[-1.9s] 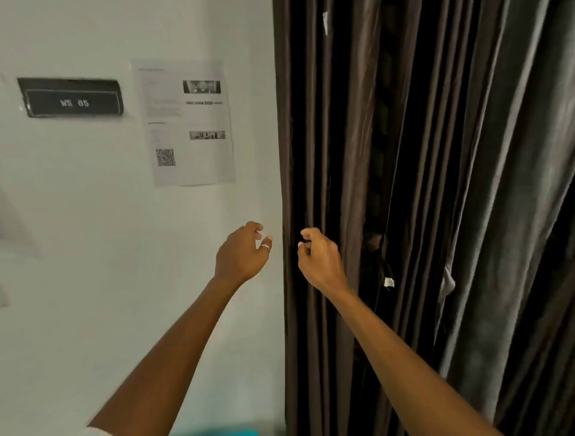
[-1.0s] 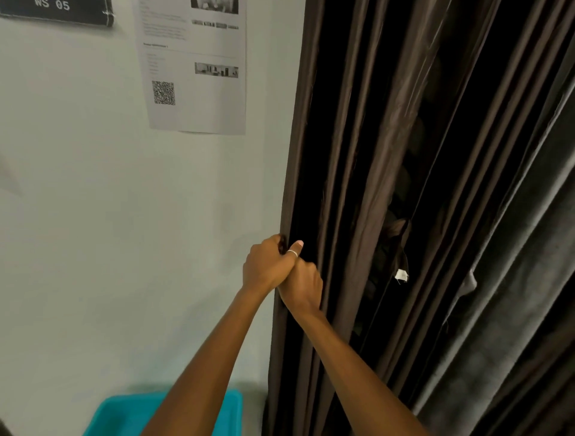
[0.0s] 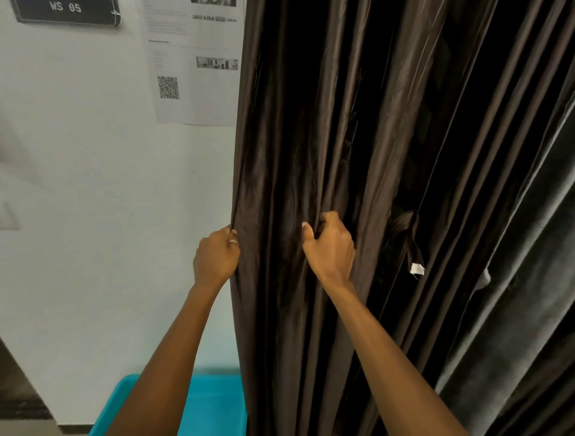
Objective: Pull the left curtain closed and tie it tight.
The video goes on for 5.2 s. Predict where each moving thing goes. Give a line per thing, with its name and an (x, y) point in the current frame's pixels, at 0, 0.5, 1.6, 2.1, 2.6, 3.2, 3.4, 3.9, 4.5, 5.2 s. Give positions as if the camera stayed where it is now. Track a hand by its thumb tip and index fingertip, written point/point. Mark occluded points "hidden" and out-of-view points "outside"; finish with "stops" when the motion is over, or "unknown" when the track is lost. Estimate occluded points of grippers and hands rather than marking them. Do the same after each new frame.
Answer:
dark brown curtain: (307, 202) (324, 213) (321, 204) (311, 214) (331, 220) (335, 220) (336, 221) (312, 221) (314, 225) (309, 222)
left hand: (231, 229)/(233, 247) (258, 237)/(261, 257) (261, 235)/(257, 258) (251, 236)/(248, 260) (284, 243)/(292, 261) (280, 237)/(275, 265) (281, 238)/(277, 266) (287, 242)/(284, 267) (294, 250)/(299, 268) (294, 245)/(289, 274)
right hand: (307, 223)/(321, 222) (278, 249)/(283, 256) (302, 230)/(335, 219) (337, 263)/(339, 265) (291, 260)/(289, 261) (327, 254)/(342, 241) (347, 243)/(391, 236) (328, 258)/(322, 246) (294, 269)/(299, 252) (316, 271)/(318, 244)

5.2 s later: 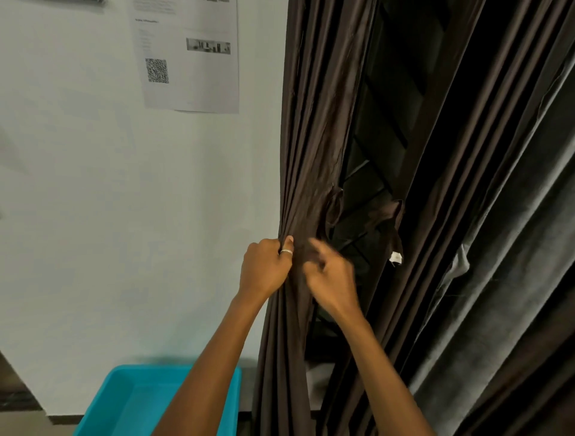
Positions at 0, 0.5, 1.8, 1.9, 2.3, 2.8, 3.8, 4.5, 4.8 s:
dark brown curtain: (302, 211) (310, 204) (306, 196) (306, 195) (310, 192) (323, 170) (320, 184) (325, 176) (320, 176)
left hand: (287, 234)/(281, 264) (301, 244)/(289, 270) (255, 172)/(276, 183) (267, 179)/(284, 184) (276, 177)/(285, 192) (331, 187)/(310, 205) (301, 189)/(293, 210) (315, 184)/(310, 207) (317, 198)/(315, 211)
right hand: (308, 261)/(310, 234) (323, 199)/(341, 185) (315, 216)/(305, 218) (316, 217)/(305, 218) (325, 204)/(325, 215) (313, 204)/(339, 196) (350, 196)/(339, 198) (333, 206)/(329, 197) (311, 214)/(323, 191)

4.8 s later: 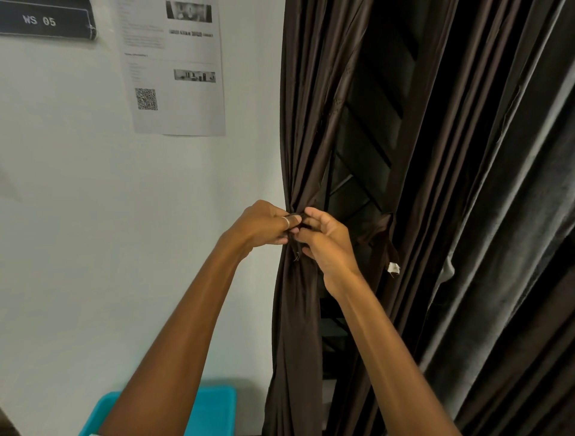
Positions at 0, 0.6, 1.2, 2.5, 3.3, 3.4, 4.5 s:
left hand: (300, 214)/(299, 226) (303, 202)/(305, 220) (285, 212)/(284, 217) (296, 216)/(293, 221) (283, 220)/(282, 219) (287, 222)/(286, 220) (287, 219)/(285, 215)
right hand: (295, 230)/(305, 207) (301, 242)/(309, 229) (321, 228)/(311, 212) (311, 211)/(315, 214) (290, 236)/(289, 223) (290, 241)/(294, 227) (306, 222)/(307, 226)

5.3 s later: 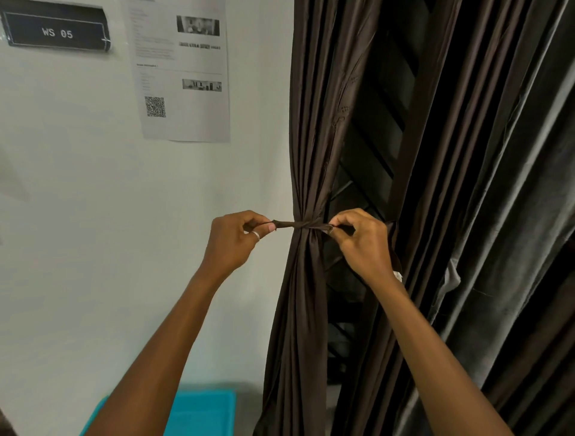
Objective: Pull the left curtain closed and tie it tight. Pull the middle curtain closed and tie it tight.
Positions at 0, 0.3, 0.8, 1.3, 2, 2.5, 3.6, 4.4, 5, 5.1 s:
dark brown curtain: (431, 216) (431, 216) (431, 216) (431, 216) (431, 216) (431, 216) (423, 207) (421, 206) (410, 201) (408, 201)
left hand: (270, 225)/(270, 222) (269, 225)/(268, 224) (277, 231)/(274, 230) (288, 250)/(284, 243) (379, 274)/(372, 265) (402, 256)/(395, 251) (395, 244)/(394, 240) (393, 221)/(388, 233) (375, 224)/(372, 239) (375, 224)/(371, 237)
right hand: (331, 231)/(332, 228) (324, 230)/(325, 230) (314, 239)/(315, 238) (323, 250)/(327, 244) (408, 267)/(406, 261) (422, 256)/(416, 248) (407, 234)/(397, 230) (402, 244)/(397, 237) (420, 219)/(423, 220) (420, 237)/(419, 238)

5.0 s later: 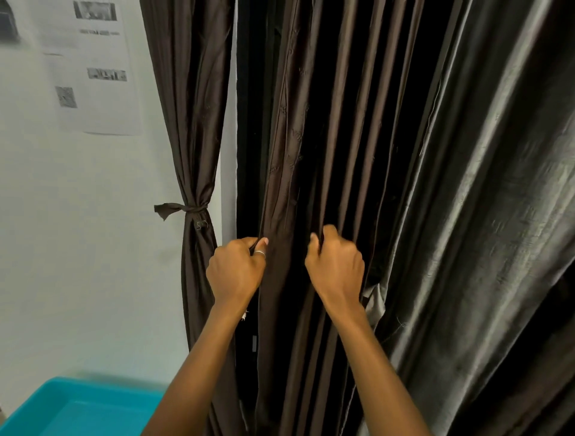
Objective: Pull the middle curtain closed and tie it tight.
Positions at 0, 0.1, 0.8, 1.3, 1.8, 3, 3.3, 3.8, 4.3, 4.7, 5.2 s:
dark brown curtain: (322, 211) (320, 211) (338, 221) (337, 218) (332, 218) (340, 226) (335, 225) (331, 222) (326, 227) (341, 228) (334, 224)
left hand: (262, 236)/(260, 252) (262, 236)/(261, 250) (283, 248)/(280, 268) (290, 243)/(279, 263) (282, 240)/(273, 259) (296, 248)/(280, 270) (292, 248)/(275, 271) (296, 250)/(277, 272) (299, 251)/(282, 275) (318, 252)/(286, 277) (297, 252)/(281, 272)
right hand: (315, 234)/(322, 236) (311, 256)/(314, 257) (290, 263)/(286, 265) (292, 271)/(284, 273) (324, 236)/(343, 227) (292, 276)/(286, 272) (313, 277)/(313, 259) (343, 261)/(360, 250) (302, 274)/(300, 267) (302, 277)/(296, 274) (345, 269)/(359, 249)

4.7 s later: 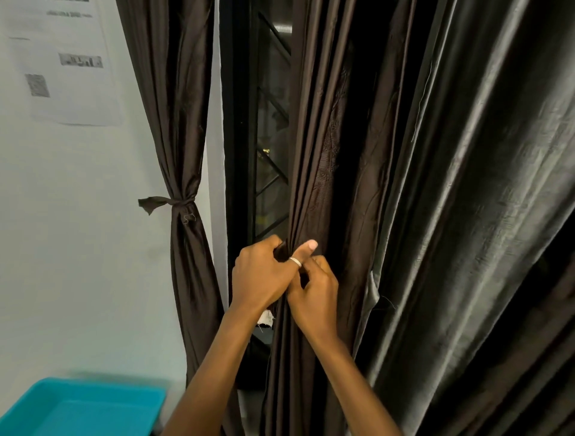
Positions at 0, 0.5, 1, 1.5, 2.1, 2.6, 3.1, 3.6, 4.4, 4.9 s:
dark brown curtain: (331, 216) (324, 211) (333, 217) (315, 217) (314, 213) (313, 217) (298, 214) (299, 210) (321, 209) (331, 209)
left hand: (309, 240)/(277, 266) (288, 240)/(273, 261) (283, 239)/(269, 260) (295, 242)/(282, 262) (297, 242)/(291, 251) (304, 239)/(283, 260) (269, 242)/(262, 260) (267, 234)/(268, 248) (299, 229)/(283, 221) (312, 255)/(319, 244)
right hand: (293, 266)/(287, 263) (336, 255)/(349, 235) (380, 257)/(387, 251) (292, 270)/(291, 261) (294, 271)/(296, 269) (287, 270)/(289, 269) (349, 223)/(342, 222) (302, 231)/(291, 242) (348, 234)/(337, 238) (356, 230)/(353, 230)

